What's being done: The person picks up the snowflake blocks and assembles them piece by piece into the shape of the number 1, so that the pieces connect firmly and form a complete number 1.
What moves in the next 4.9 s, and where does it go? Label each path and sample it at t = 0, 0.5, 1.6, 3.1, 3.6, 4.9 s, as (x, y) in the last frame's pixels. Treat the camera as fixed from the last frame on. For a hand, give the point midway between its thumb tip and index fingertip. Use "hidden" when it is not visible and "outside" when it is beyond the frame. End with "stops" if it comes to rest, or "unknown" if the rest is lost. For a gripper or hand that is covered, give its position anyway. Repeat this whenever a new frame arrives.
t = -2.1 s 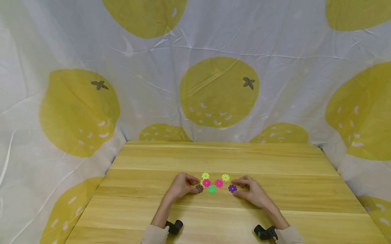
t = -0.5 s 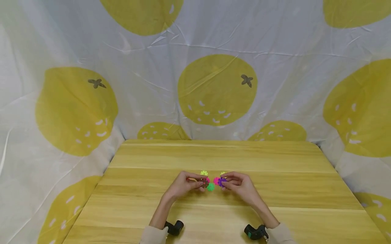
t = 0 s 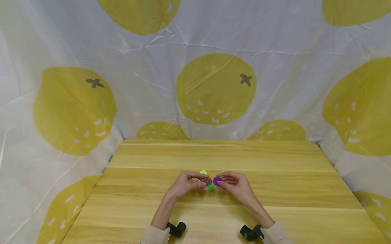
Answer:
brown snowflake block: (208, 181) (208, 181) (209, 181) (208, 181) (202, 182) (194, 182)
purple snowflake block: (218, 181) (216, 180) (217, 180) (215, 180) (210, 183) (202, 182)
right hand: (213, 181) (213, 180) (213, 180) (214, 180) (211, 181) (209, 188)

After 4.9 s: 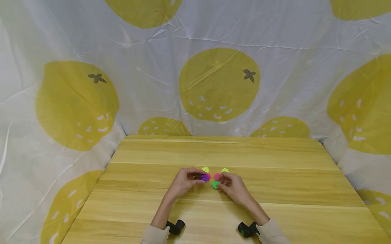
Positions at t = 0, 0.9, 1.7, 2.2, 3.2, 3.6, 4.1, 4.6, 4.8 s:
green snowflake block: (216, 184) (215, 178) (214, 178) (211, 175) stops
left hand: (202, 179) (205, 179) (210, 179) (208, 177) (202, 179) unknown
right hand: (212, 184) (213, 178) (212, 177) (219, 172) (214, 178) stops

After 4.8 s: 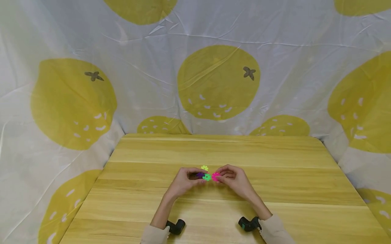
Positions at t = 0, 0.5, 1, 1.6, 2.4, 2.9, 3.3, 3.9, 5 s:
green snowflake block: (207, 177) (207, 176) (207, 177) (208, 178) (204, 175) (201, 176) stops
pink snowflake block: (216, 176) (216, 175) (214, 176) (214, 176) (211, 175) (208, 175) stops
yellow snowflake block: hidden hidden hidden hidden hidden (221, 177) (220, 178) (214, 175) (213, 178)

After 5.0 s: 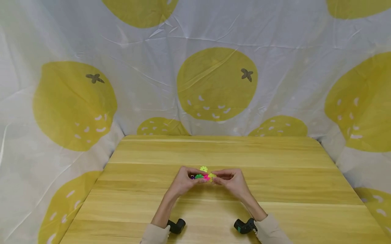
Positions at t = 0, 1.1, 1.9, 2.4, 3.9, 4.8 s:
green snowflake block: (199, 177) (191, 175) (186, 179) (185, 176) (189, 179) (190, 179)
pink snowflake block: (206, 177) (198, 174) (191, 176) (191, 176) (194, 177) (195, 178)
yellow snowflake block: (211, 177) (204, 174) (198, 176) (198, 175) (201, 177) (202, 179)
left hand: (204, 178) (200, 175) (195, 177) (194, 177) (199, 179) (200, 181)
right hand: (209, 177) (205, 172) (200, 178) (204, 180) stops

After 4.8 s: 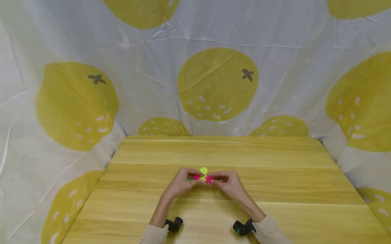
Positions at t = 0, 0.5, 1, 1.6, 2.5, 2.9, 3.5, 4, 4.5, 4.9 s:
brown snowflake block: hidden hidden (172, 180) (164, 181) (161, 182) (161, 183) (162, 182) (163, 183) (164, 183) (166, 181)
pink snowflake block: (196, 178) (196, 179) (194, 177) (186, 176) (182, 178) (184, 178) (184, 177) (183, 176) (185, 176) (186, 175)
pink snowflake block: (209, 180) (208, 178) (206, 176) (196, 175) (194, 177) (195, 177) (196, 177) (197, 176) (198, 177) (200, 175)
yellow snowflake block: (203, 178) (202, 178) (199, 176) (190, 175) (187, 177) (188, 177) (189, 176) (190, 175) stops
left hand: (201, 180) (201, 182) (201, 177) (194, 176) (191, 178) (191, 178) (193, 178) (194, 177) (195, 178) (197, 177)

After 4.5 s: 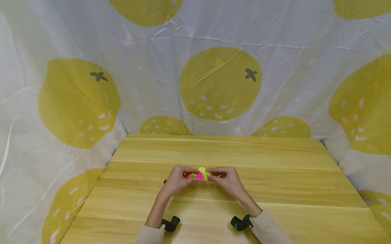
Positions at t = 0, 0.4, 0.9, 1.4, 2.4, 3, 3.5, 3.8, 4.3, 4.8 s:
brown snowflake block: (165, 182) (167, 180) (167, 180) (166, 180) (157, 183) (153, 182) (152, 183) (153, 183) (155, 181) (157, 182)
pink snowflake block: (200, 176) (201, 175) (200, 177) (196, 176) (188, 175) (184, 175) (183, 174) (183, 175) (186, 176) (188, 175)
yellow snowflake block: (192, 176) (194, 175) (194, 177) (190, 176) (182, 176) (178, 176) (178, 176) (178, 176) (180, 176) (182, 175)
yellow snowflake block: (206, 175) (207, 174) (207, 176) (202, 177) (195, 174) (191, 174) (190, 174) (190, 174) (194, 176) (195, 175)
left hand: (196, 178) (199, 177) (198, 179) (197, 176) (191, 176) (187, 176) (187, 175) (187, 176) (189, 178) (191, 178)

